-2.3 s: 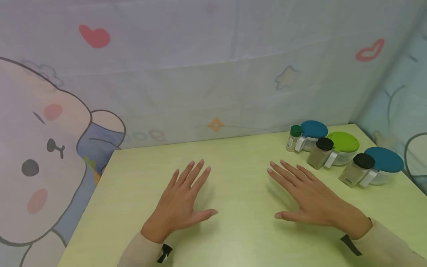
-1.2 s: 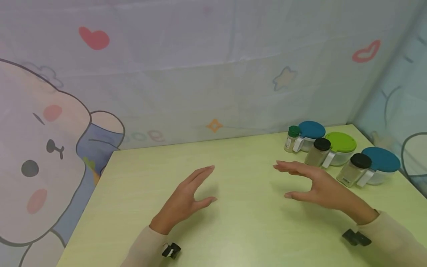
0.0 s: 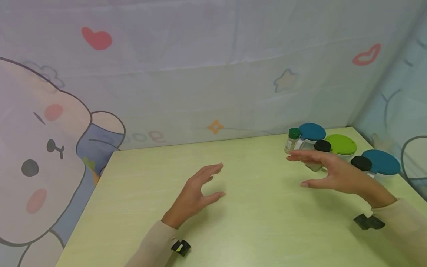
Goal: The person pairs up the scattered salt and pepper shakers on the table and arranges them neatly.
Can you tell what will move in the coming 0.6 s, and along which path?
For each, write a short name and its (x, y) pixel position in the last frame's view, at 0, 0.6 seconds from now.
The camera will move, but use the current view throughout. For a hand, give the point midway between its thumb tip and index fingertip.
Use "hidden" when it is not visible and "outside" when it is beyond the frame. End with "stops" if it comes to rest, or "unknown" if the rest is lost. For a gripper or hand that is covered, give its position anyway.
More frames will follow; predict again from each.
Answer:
left hand: (221, 177) (231, 172)
right hand: (290, 166) (298, 160)

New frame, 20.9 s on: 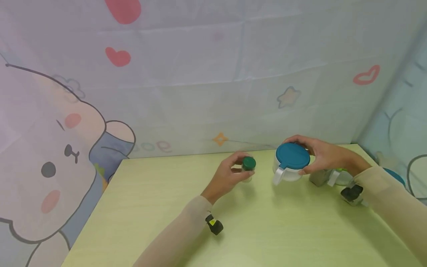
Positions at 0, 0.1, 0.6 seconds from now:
small shaker with green cap: (248, 170) (246, 171) (236, 176)
seasoning pot with blue lid and white handle: (291, 163) (289, 165) (282, 172)
left hand: (249, 163) (247, 164) (238, 169)
right hand: (284, 157) (283, 158) (275, 165)

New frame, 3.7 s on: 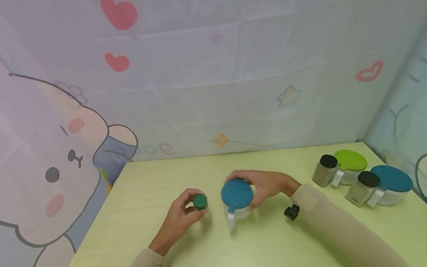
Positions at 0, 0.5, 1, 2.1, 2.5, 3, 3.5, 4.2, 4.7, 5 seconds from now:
small shaker with green cap: (202, 207) (194, 209) (188, 212) (176, 214) (176, 215) (175, 217) (172, 219) stops
seasoning pot with blue lid and white handle: (238, 200) (231, 201) (225, 202) (215, 206) (211, 207) (206, 207) (203, 206) (200, 205) stops
left hand: (205, 198) (197, 200) (192, 202) (180, 203) (180, 204) (178, 206) stops
right hand: (233, 192) (227, 193) (221, 195) (211, 197) (208, 199) (203, 198) (200, 197) (197, 197) stops

